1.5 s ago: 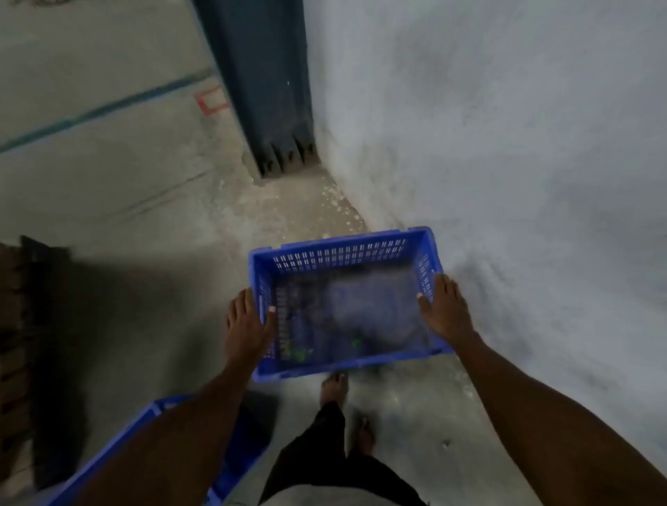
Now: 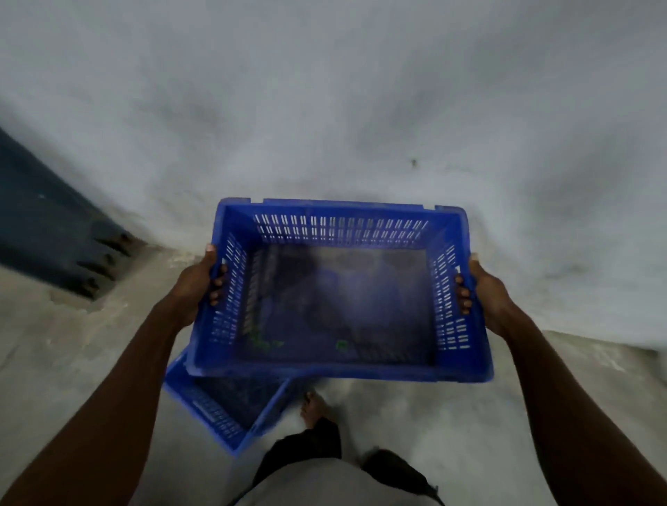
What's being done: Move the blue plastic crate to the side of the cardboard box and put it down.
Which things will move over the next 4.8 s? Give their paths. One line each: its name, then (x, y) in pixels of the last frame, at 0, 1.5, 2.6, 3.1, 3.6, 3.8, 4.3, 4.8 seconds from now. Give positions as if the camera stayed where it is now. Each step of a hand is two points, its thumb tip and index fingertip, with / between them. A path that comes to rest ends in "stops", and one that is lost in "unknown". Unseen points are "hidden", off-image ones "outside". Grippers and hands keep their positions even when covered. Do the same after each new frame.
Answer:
blue plastic crate with green marks: (342, 292) hidden hidden hidden hidden hidden outside outside
left hand: (213, 243)/(224, 273) outside unknown

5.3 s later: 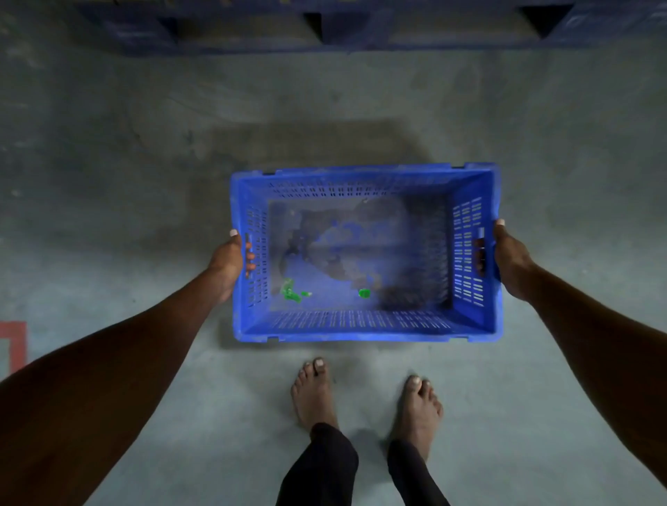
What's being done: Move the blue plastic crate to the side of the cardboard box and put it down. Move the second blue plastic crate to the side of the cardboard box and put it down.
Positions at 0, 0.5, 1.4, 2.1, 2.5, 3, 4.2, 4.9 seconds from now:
blue plastic crate with green marks: (365, 254) (383, 261) (383, 261) hidden hidden hidden hidden hidden
left hand: (234, 230)/(252, 249) (168, 222)/(143, 178) unknown
right hand: (498, 219)/(476, 246) (561, 222)/(585, 185) unknown

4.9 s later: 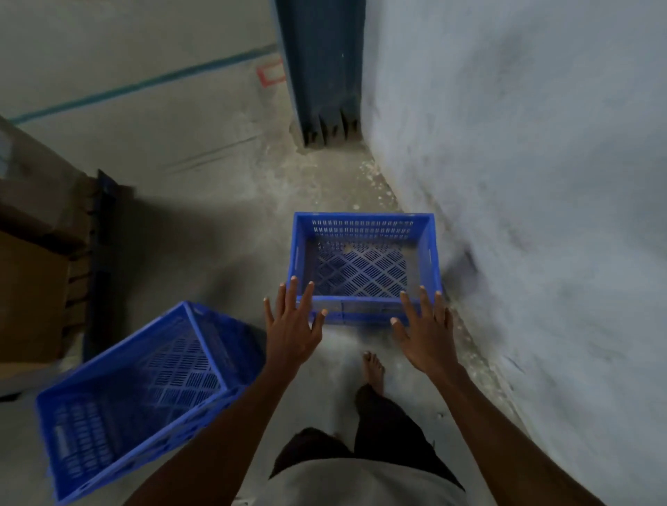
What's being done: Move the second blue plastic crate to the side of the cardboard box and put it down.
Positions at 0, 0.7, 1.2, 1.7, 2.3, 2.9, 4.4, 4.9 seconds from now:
blue plastic crate with lattice bottom: (364, 261) (364, 264) (365, 261) (368, 236) (431, 238) outside hidden hidden
left hand: (324, 312)/(310, 285) (301, 247)/(291, 256) (295, 233)/(301, 250) (284, 189)/(286, 211) (341, 117)/(331, 151) outside/(637, 357) unknown
right hand: (394, 322)/(405, 300) (415, 255)/(439, 248) (431, 233)/(425, 255) (461, 206)/(452, 232) (641, 261)/(590, 294) outside unknown

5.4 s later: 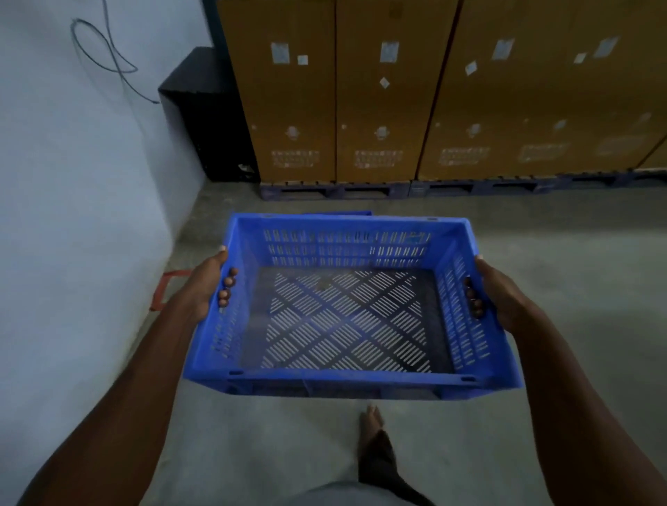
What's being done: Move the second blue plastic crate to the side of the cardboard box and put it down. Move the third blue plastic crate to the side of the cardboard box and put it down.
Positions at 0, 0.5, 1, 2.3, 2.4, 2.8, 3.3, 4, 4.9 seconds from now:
blue plastic crate with lattice bottom: (352, 307) (352, 187) (335, 166) (340, 209) stops
left hand: (225, 247)/(235, 273) (264, 164)/(275, 179) (279, 150)/(285, 161) (298, 202)/(303, 207) (297, 202)/(303, 208) (298, 203)/(302, 210) (309, 191)/(303, 190) (302, 129)/(290, 122) (247, 263)/(219, 282)
right hand: (474, 255)/(466, 287) (425, 155)/(422, 174) (389, 151)/(385, 163) (376, 198)/(373, 206) (376, 198)/(373, 206) (376, 198)/(373, 206) (368, 192)/(376, 191) (332, 121)/(337, 114) (250, 210)/(224, 207)

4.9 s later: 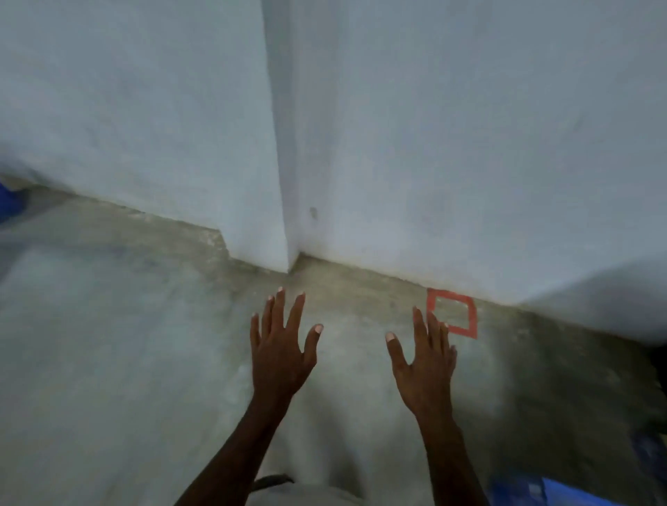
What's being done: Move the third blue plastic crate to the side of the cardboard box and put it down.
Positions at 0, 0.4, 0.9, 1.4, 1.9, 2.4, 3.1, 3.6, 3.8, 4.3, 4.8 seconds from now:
blue plastic crate with solid bottom: (8, 200) (8, 200) (8, 200) (8, 200) (8, 200) (8, 200) (8, 200) (8, 200) outside outside outside
left hand: (316, 325)/(299, 295) (103, 305)/(75, 289) outside outside outside outside outside outside outside outside outside
right hand: (393, 335)/(416, 309) (168, 281)/(188, 254) outside/(1, 193) outside outside outside outside outside outside outside outside

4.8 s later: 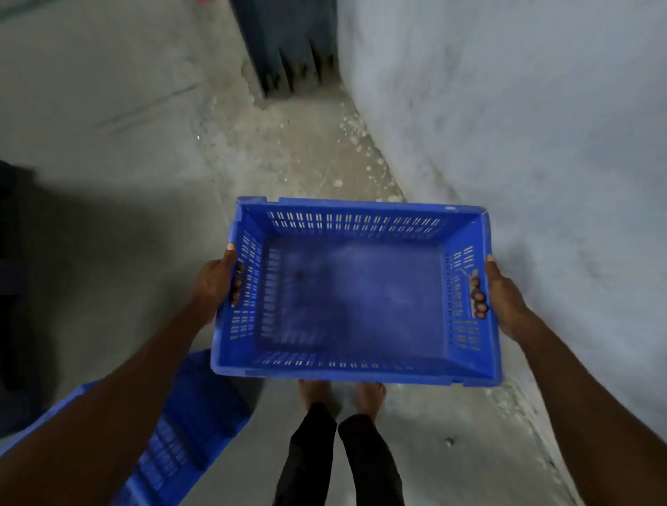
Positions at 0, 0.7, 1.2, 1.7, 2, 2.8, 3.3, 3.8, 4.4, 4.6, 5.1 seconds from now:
blue plastic crate with solid bottom: (360, 292) (436, 361) outside hidden hidden hidden hidden hidden hidden hidden hidden
left hand: (230, 241)/(241, 272) (107, 118)/(160, 221) outside/(615, 499) unknown
right hand: (490, 250)/(477, 284) outside unknown

